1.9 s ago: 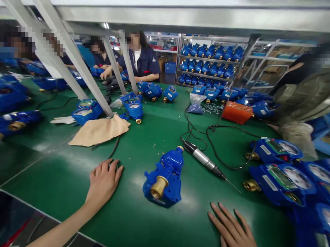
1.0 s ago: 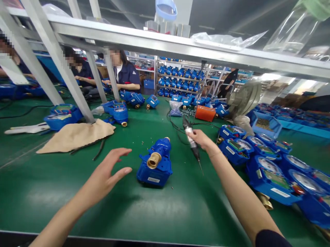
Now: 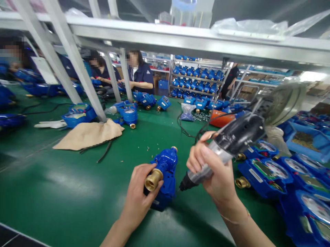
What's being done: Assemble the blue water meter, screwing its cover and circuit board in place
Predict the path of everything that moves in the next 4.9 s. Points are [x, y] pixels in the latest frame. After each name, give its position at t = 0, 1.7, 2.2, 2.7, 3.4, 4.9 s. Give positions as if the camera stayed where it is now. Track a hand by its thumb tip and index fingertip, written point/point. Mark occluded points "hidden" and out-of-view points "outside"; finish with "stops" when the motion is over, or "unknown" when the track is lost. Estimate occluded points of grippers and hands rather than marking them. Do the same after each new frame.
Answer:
blue water meter with brass fittings: [162, 177] [166, 170] [166, 171] [167, 172] [165, 170] [162, 176]
black and silver electric screwdriver: [219, 151] [212, 165] [210, 165] [208, 163] [204, 160] [205, 138]
right hand: [201, 147]/[207, 141] [188, 157]/[187, 155] [186, 161]/[190, 164] unknown

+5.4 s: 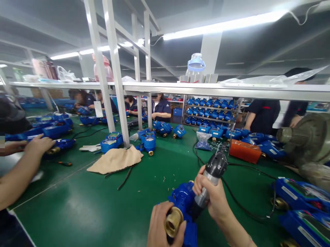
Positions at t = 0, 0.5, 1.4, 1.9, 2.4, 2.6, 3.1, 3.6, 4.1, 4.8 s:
blue water meter with brass fittings: [181, 209] [182, 218] [192, 246] [181, 237] [175, 233] [172, 231] [169, 234] [171, 231] [173, 225] [173, 226]
black and silver electric screwdriver: [210, 180] [220, 177] [233, 240] [234, 217] [184, 164] [171, 167] [162, 179] [161, 178] [160, 177] [158, 179]
left hand: [179, 218]/[173, 205] [180, 220]/[173, 207] outside/[205, 228] [199, 218]/[189, 199] [170, 223]/[182, 201] [161, 223]/[177, 201] [158, 225]/[167, 203] [153, 233]/[158, 217] [156, 230]/[168, 208] [156, 232]/[167, 207]
right hand: [197, 174]/[201, 172] [210, 171]/[213, 166] [214, 224]/[221, 227] [221, 200]/[224, 204] [168, 166]/[172, 163] [157, 167]/[162, 164] [150, 179]/[154, 174] unknown

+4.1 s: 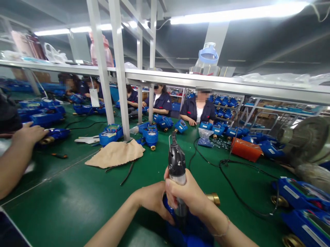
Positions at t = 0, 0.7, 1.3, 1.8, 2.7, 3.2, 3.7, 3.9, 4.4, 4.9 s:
blue water meter with brass fittings: [188, 226] [188, 228] [188, 236] [187, 234] [188, 240] [188, 237] [188, 230] [188, 229] [191, 231] [191, 230]
black and silver electric screwdriver: [178, 178] [179, 181] [172, 185] [180, 187] [173, 177] [175, 173] [244, 159] [232, 172] [212, 180] [214, 187]
left hand: [171, 232]/[181, 208] [171, 234]/[180, 208] [165, 241]/[172, 218] [170, 234]/[177, 210] [172, 227]/[175, 216] [171, 228]/[176, 212] [175, 228]/[190, 200] [176, 228]/[190, 200] [180, 223]/[190, 197] [179, 227]/[191, 198]
right hand: [164, 184]/[166, 180] [166, 187]/[165, 178] [156, 203]/[154, 191] [161, 193]/[165, 186] [161, 200]/[161, 192] [156, 196]/[163, 192] [212, 177]/[215, 175] [208, 192]/[208, 183] [199, 190]/[196, 180] [198, 195]/[203, 194]

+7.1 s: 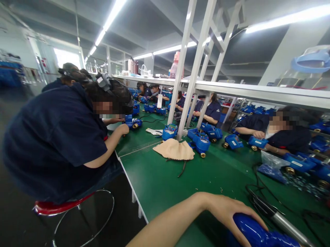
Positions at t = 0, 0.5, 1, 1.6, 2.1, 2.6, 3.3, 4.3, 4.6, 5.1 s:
blue water meter with brass fittings: [258, 235] [260, 237] outside [265, 243] [254, 235] [247, 226] [254, 210] [254, 209] [251, 210] [249, 211]
left hand: outside/[270, 232] outside/[267, 228] outside/[258, 217] [257, 229]/[245, 204] [248, 215]/[240, 208] [250, 226]/[243, 202] [261, 235]/[278, 205] [261, 228]/[274, 204] [246, 218]/[270, 204] [253, 225]/[269, 206]

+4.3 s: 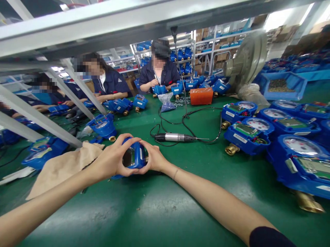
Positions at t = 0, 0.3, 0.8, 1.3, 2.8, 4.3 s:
blue water meter with brass fittings: [131, 156] [129, 160] [124, 164] [122, 188] [121, 188] [128, 185]
left hand: [137, 166]/[140, 139] [128, 170]/[140, 141] [128, 173]/[138, 144] [129, 173]/[121, 153] [130, 175]/[132, 153] [103, 176]/[111, 172]
right hand: [134, 173]/[137, 141] [135, 175]/[135, 142] [135, 177]/[131, 144] [133, 185]/[133, 153] [121, 186]/[134, 155] [134, 170]/[138, 153]

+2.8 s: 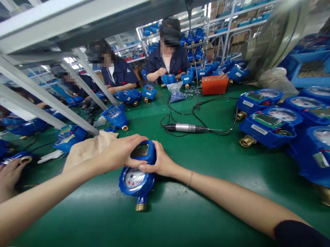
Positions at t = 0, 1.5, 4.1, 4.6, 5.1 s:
blue water meter with brass fittings: [138, 172] [144, 170] [129, 178] [145, 184] [140, 187]
left hand: [146, 161]/[147, 142] [122, 160]/[128, 157] [100, 160]/[94, 148] [140, 151]/[133, 151] [149, 158]/[140, 152]
right hand: [138, 170]/[148, 143] [149, 157]/[152, 141] [158, 164]/[166, 160] [166, 173]/[162, 179] [160, 175]/[158, 183]

